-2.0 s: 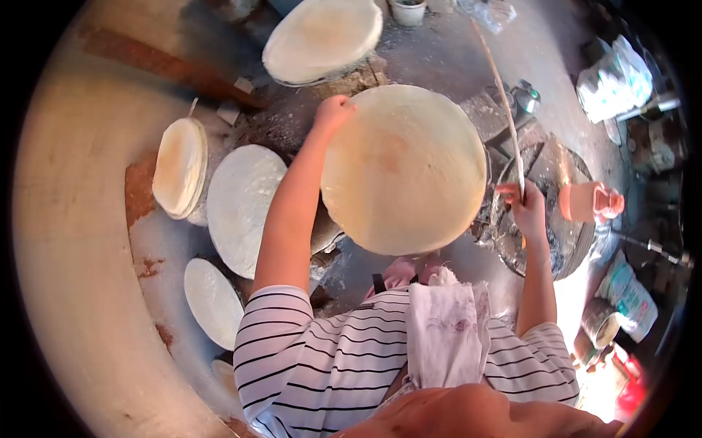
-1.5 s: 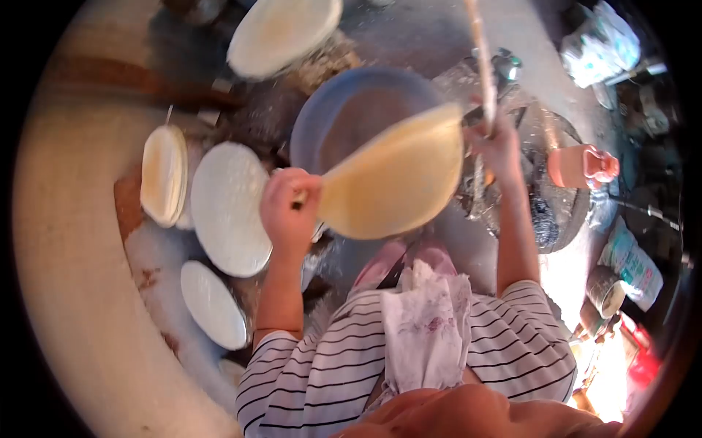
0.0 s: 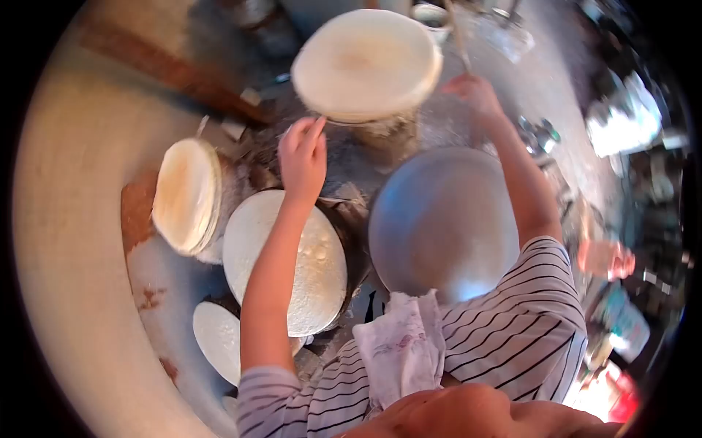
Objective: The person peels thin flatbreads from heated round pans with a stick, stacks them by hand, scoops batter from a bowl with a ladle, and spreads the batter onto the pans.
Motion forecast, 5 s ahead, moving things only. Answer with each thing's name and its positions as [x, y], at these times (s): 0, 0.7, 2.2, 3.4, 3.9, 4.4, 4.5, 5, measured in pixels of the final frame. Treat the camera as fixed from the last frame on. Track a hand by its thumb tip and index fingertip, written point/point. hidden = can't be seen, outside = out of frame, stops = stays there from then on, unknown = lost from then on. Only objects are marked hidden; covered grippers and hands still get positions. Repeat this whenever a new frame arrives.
long flat wooden stick: [458, 38] [443, 279] outside outside outside outside outside outside
dark wiping rag: hidden [550, 263] [400, 376] outside outside [227, 407] [246, 433] outside
left hand: [325, 142]/[327, 122] [483, 307]/[498, 297] outside/[349, 435] outside outside outside outside outside
right hand: [453, 94]/[442, 93] [560, 262]/[565, 248] [383, 370]/[382, 370] outside outside [231, 414]/[229, 409] [253, 435]/[251, 431] outside

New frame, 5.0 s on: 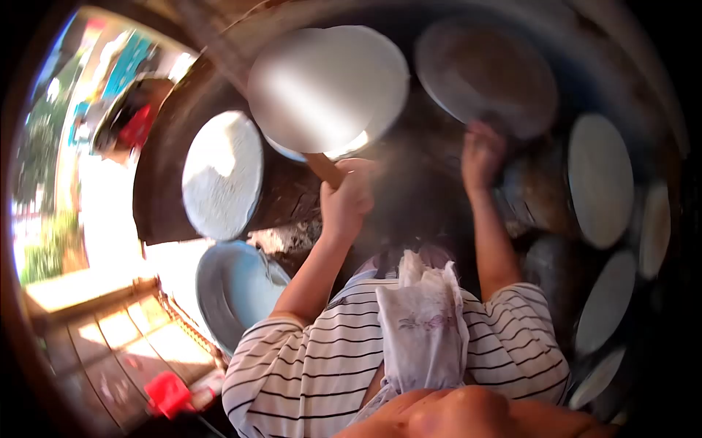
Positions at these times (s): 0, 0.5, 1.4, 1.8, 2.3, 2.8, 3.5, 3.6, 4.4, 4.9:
long flat wooden stick: [244, 77] [598, 277] [344, 254] [284, 219] [269, 284] [274, 299] [167, 338] [206, 334] [495, 231] [543, 152]
metal ladle: hidden hidden [259, 270] [262, 292] [239, 319] [237, 314] [150, 360] [183, 360] [528, 187] [564, 102]
dark wiping rag: [489, 123] [472, 400] hidden hidden hidden hidden hidden hidden hidden hidden
left hand: [363, 171]/[372, 165] [542, 316]/[548, 316] [275, 272]/[271, 264] [280, 276]/[275, 277] [260, 307]/[255, 301] [264, 289]/[263, 291] [163, 384]/[177, 393] [188, 368]/[196, 380] [503, 194]/[485, 222] [529, 108]/[537, 92]
right hand: [474, 137]/[476, 134] [477, 408]/[478, 400] [398, 271]/[388, 259] [305, 203]/[306, 200] [273, 279]/[275, 274] [295, 308]/[291, 301] [218, 358]/[206, 350] [248, 347]/[238, 339] [489, 275]/[502, 262] [522, 182]/[532, 172]

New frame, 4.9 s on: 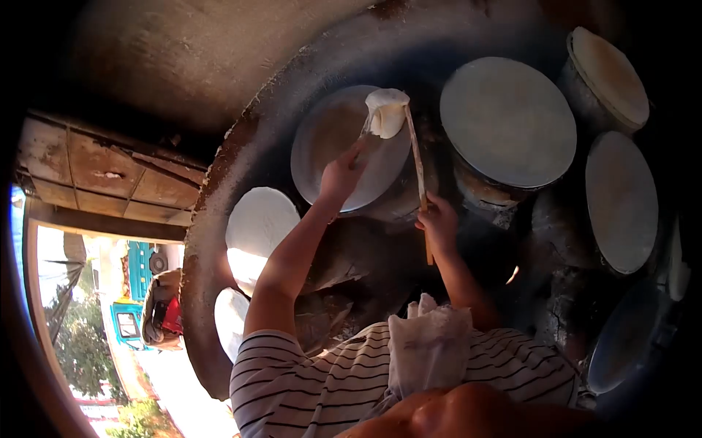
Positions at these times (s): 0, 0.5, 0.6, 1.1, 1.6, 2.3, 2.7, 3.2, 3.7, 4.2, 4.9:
long flat wooden stick: [418, 170] [381, 120] [399, 128] [358, 127] [376, 110] [335, 120] [324, 119] [337, 146] [358, 129] [317, 216] [385, 199]
metal ladle: [367, 131] [324, 117] [317, 122] [303, 139] [288, 166] [310, 193] [326, 196] [336, 225] [346, 214] [258, 243] [255, 265]
left hand: [362, 159]/[361, 138] [326, 139]/[322, 122] [320, 146]/[316, 129] [307, 163]/[301, 146] [297, 192]/[290, 175] [333, 218]/[312, 206] [353, 228]/[331, 213] [363, 255]/[340, 242] [370, 241]/[348, 226] [267, 265]/[260, 242] [279, 294]/[263, 268]
right hand: [418, 212]/[424, 193] [404, 175]/[400, 158] [413, 186]/[408, 168] [391, 167]/[385, 154] [402, 147]/[392, 135] [376, 117]/[366, 116] [369, 113]/[356, 114] [382, 112]/[367, 117] [415, 115]/[400, 117] [331, 231]/[334, 224] [404, 227]/[404, 213]

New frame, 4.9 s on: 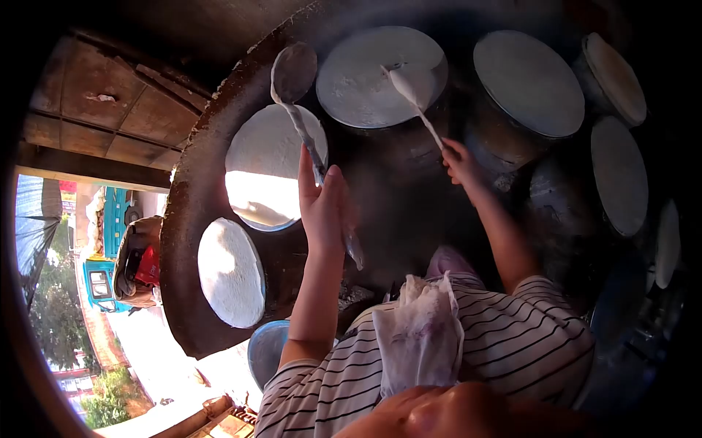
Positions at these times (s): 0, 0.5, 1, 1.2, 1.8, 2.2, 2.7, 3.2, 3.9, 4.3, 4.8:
long flat wooden stick: [423, 118] [455, 86] [453, 57] [446, 80] [434, 88] [577, 290] [597, 365] [617, 344] [635, 320] [637, 313] [636, 305]
metal ladle: [306, 137] [377, 71] [392, 59] [387, 51] [440, 68] [663, 299] [618, 359] [636, 321] [640, 277] [638, 283] [619, 314]
left hand: [334, 170]/[310, 146] [394, 97]/[377, 81] [386, 64]/[388, 73] [382, 50]/[383, 58] [433, 78]/[434, 100] [652, 299]/[657, 308] [615, 357]/[612, 357] [631, 328]/[635, 320] [628, 288]/[636, 276] [625, 301]/[633, 284] [603, 334]/[612, 315]
right hand: [440, 147]/[438, 136] [478, 112]/[471, 103] [479, 80]/[473, 73] [485, 101]/[478, 94] [463, 125]/[459, 114] [562, 313]/[573, 299] [575, 370]/[579, 369] [594, 351]/[603, 350] [612, 340]/[618, 336] [617, 337]/[623, 329] [622, 334]/[626, 325]

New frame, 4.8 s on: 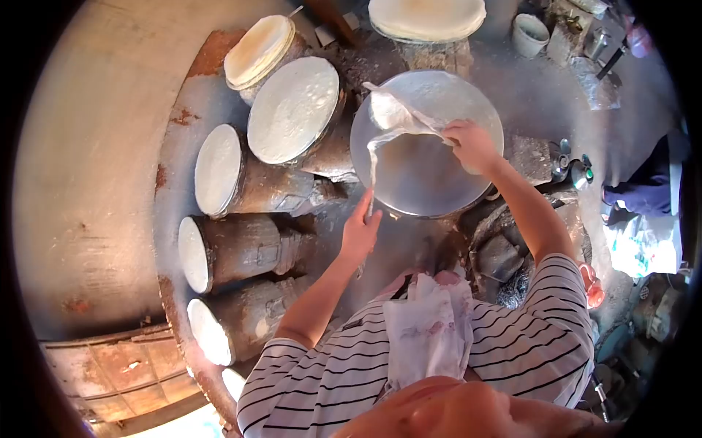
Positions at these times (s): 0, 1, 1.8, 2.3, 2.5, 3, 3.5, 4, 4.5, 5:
long flat wooden stick: [415, 115] [469, 151] [388, 222] [431, 227] [455, 190] [493, 196] [456, 185] [453, 198] [350, 281] [251, 364]
metal ladle: [373, 175] [397, 227] [224, 229] [243, 235] [287, 229] [392, 221] [406, 197] [406, 218] [246, 325] [286, 437]
left hand: [378, 213]/[368, 189] [393, 266]/[386, 240] [231, 256]/[229, 229] [253, 266]/[250, 234] [289, 267]/[288, 231] [380, 254]/[386, 220] [411, 207]/[408, 183] [397, 219]/[391, 230] [270, 349]/[274, 340] [308, 431]/[308, 431]
right hand: [460, 143]/[448, 135] [518, 164]/[507, 155] [380, 250]/[389, 237] [425, 265]/[431, 252] [454, 234]/[454, 223] [498, 239]/[499, 220] [483, 226]/[483, 211] [472, 229]/[473, 218] [400, 291]/[392, 283] [265, 351]/[259, 349]

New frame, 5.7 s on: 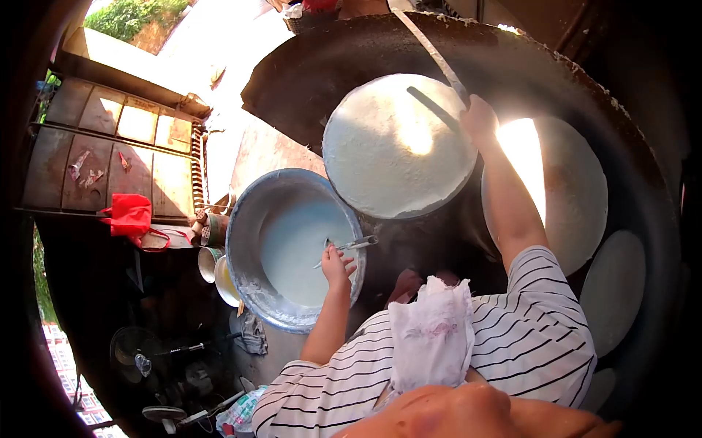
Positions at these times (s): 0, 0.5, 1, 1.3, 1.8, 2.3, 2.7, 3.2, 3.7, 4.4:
long flat wooden stick: [433, 55] [337, 51] [629, 154] [611, 139] [664, 171] hidden [595, 428] hidden [599, 431] outside
thin round white flatbread: [399, 145] [387, 139] [538, 200] [540, 199] [576, 207] [582, 414] [571, 403] [572, 407] [572, 419] outside
thin round white flatbread: [554, 192] [554, 192] [571, 204] [583, 213] [607, 232] hidden hidden hidden hidden hidden
thin round white flatbread: [599, 389] [599, 389] [599, 389] [599, 389] [599, 389] [599, 389] [592, 396] [581, 404] [570, 413] outside
left hand: [332, 245]/[333, 244] [321, 97]/[305, 83] [527, 113]/[521, 112] [544, 123]/[539, 119] [575, 139]/[572, 131] [628, 393]/[629, 388] [610, 396]/[612, 390] [607, 397]/[611, 396] [607, 409]/[610, 410] unknown
right hand: [464, 111]/[469, 106] [442, 121]/[447, 117] [609, 200]/[616, 208] [607, 199]/[611, 202] [636, 257]/[639, 259] outside outside outside outside outside

